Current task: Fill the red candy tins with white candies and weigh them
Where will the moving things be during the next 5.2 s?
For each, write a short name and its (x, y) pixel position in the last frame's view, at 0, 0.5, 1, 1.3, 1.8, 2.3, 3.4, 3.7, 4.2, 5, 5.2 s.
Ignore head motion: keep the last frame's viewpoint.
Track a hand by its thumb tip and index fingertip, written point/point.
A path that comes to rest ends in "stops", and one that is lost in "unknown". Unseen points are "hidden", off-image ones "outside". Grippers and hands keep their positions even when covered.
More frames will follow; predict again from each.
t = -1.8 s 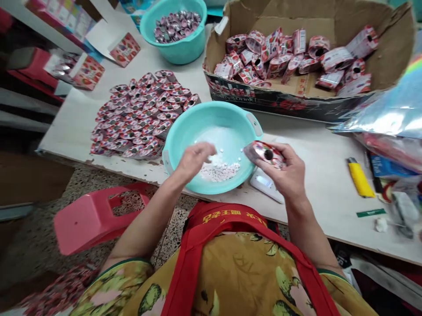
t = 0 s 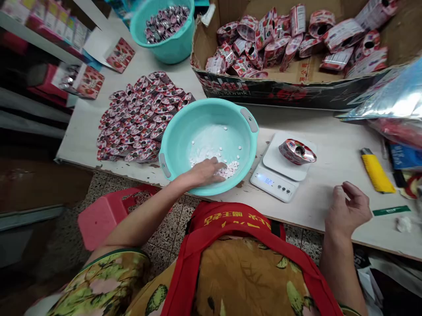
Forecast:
red candy tin: (297, 152) (297, 152) (297, 152) (297, 152) (297, 152) (297, 152) (195, 156) (147, 174) (154, 157) stops
red candy tin: hidden hidden hidden hidden hidden hidden hidden hidden hidden (256, 116) (243, 115)
left hand: (222, 175)/(224, 167) (214, 164)/(213, 163) (248, 140)/(244, 138) (298, 150)/(301, 154) (299, 149)/(307, 152) (228, 143)/(224, 137) (189, 164)/(191, 143) (151, 174)/(145, 170) (150, 160)/(134, 157) (243, 145)/(242, 144) (230, 158)/(231, 158)
right hand: (337, 187)/(343, 183) (338, 187)/(342, 184) (323, 190)/(326, 186) (323, 189)/(327, 185) (324, 189)/(325, 186) (320, 187)/(322, 185) (219, 158)/(219, 119) (275, 62)/(279, 51) (250, 49)/(261, 68) (260, 110)/(256, 111) (242, 108)/(243, 108)

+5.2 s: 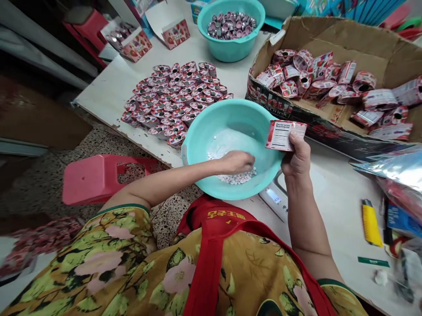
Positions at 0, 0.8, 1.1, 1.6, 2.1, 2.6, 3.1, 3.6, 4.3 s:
red candy tin: (286, 136) (270, 136) (264, 125) (274, 122) (278, 144) (241, 154) (242, 152) (237, 147) (278, 128)
left hand: (251, 166)/(250, 167) (225, 167)/(225, 165) (224, 167)/(215, 162) (249, 165)/(246, 167) (228, 130)/(228, 141) (233, 107)/(238, 125) (237, 109)/(234, 124) (232, 112)/(236, 117) (252, 172)/(253, 172)
right hand: (291, 132)/(286, 130) (268, 134)/(269, 123) (259, 123)/(261, 118) (271, 118)/(273, 118) (272, 148)/(282, 137) (239, 160)/(236, 148) (238, 157)/(236, 146) (232, 152)/(234, 143) (276, 128)/(283, 121)

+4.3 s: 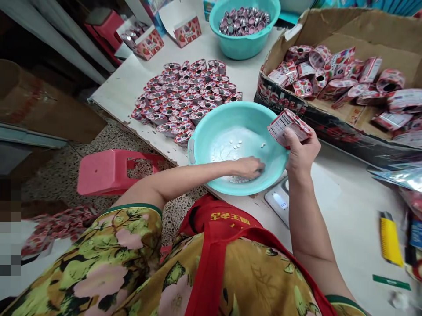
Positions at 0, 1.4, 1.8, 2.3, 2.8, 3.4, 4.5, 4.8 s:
red candy tin: (289, 129) (250, 153) (248, 153) (250, 152) (251, 151) (321, 181) stops
left hand: (259, 174)/(259, 174) (231, 102)/(238, 123) (236, 103)/(245, 120) (242, 102)/(251, 124) (236, 98)/(245, 106) (249, 173)/(254, 170) (282, 160)/(284, 159) (318, 177)/(317, 181)
right hand: (287, 129)/(295, 121) (246, 159)/(247, 146) (243, 159)/(243, 146) (244, 156)/(245, 144) (247, 158)/(251, 143) (313, 182)/(330, 177) (319, 236)/(333, 238) (320, 235)/(334, 237)

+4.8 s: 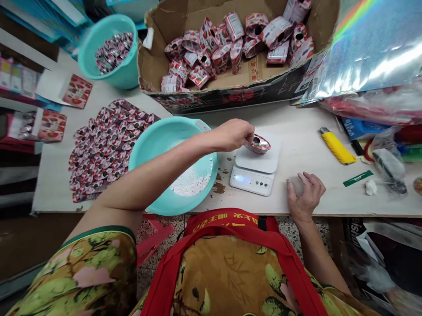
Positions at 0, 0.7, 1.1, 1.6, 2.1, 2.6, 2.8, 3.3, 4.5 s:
left hand: (244, 142)/(248, 145) (233, 128)/(239, 128) (190, 173)/(192, 171) (200, 186)/(208, 178) (190, 194)/(190, 195) (199, 189)/(201, 188) (191, 194)/(187, 197) (180, 193)/(183, 192) (251, 150)/(257, 134)
right hand: (288, 181)/(298, 175) (289, 182)/(296, 176) (288, 181)/(294, 176) (286, 180)/(292, 176) (286, 179)/(292, 176) (286, 180)/(293, 174) (286, 180)/(293, 174) (286, 179)/(292, 175) (256, 192)/(261, 195)

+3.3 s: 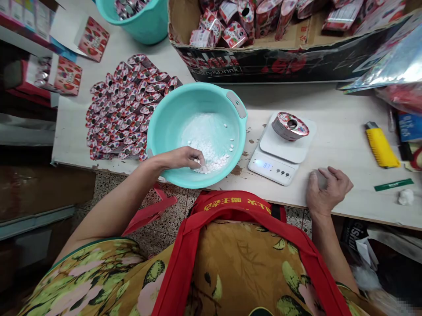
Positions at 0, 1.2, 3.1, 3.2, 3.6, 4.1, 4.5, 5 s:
left hand: (199, 168)/(201, 168) (286, 135)/(298, 117) unknown
right hand: (311, 174)/(318, 171) (276, 181)/(280, 185) (336, 166)/(307, 146) (350, 182)/(313, 159) (382, 120)/(394, 117) (370, 117)/(385, 111) outside outside

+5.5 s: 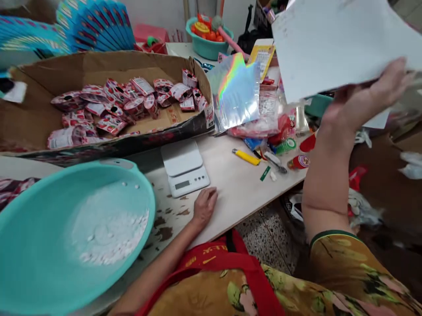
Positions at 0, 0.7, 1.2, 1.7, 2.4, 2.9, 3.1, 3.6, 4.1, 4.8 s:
white sheet of paper: (340, 44) (238, 216) (209, 226) (204, 227) (210, 217) (216, 213) stops
clear white pen: hidden (276, 241) (262, 242) (230, 237) (249, 208) (232, 203) (230, 204) (232, 210) (232, 217) (230, 217)
left hand: (217, 193)/(216, 189) (198, 212)/(198, 212) (173, 229)/(167, 216) (214, 247)/(215, 246) (214, 237)/(211, 233) (218, 232)/(216, 227) (217, 232)/(215, 228) (212, 230)/(208, 228) (210, 228)/(207, 227) (209, 228)/(206, 227)
right hand: (390, 90)/(371, 81) (255, 233)/(260, 242) (248, 242)/(248, 245) (216, 243)/(220, 241) (241, 204)/(239, 199) (215, 202)/(219, 201) (214, 204)/(219, 203) (217, 207)/(218, 205) (214, 213)/(216, 211) (212, 213)/(214, 213)

